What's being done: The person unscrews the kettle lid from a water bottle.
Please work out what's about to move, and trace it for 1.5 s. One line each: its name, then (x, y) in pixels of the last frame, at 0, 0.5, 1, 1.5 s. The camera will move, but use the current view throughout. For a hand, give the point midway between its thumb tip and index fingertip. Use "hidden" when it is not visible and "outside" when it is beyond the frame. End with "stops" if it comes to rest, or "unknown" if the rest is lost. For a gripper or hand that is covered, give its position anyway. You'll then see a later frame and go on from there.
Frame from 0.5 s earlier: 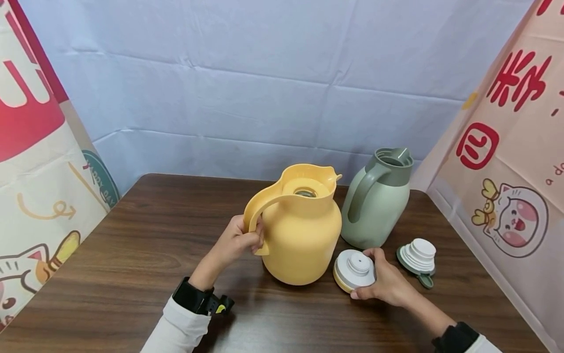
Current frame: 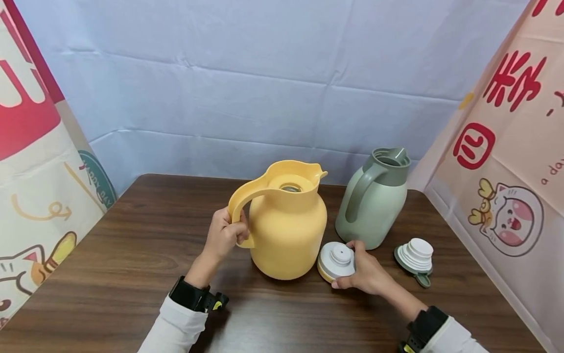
yellow thermos kettle: (285, 222) (267, 209) (255, 195) (256, 185)
white and yellow kettle lid: (337, 262) (316, 245) (301, 227) (299, 214)
left hand: (251, 227) (237, 214) (232, 203) (236, 196)
right hand: (346, 263) (325, 246) (310, 229) (307, 215)

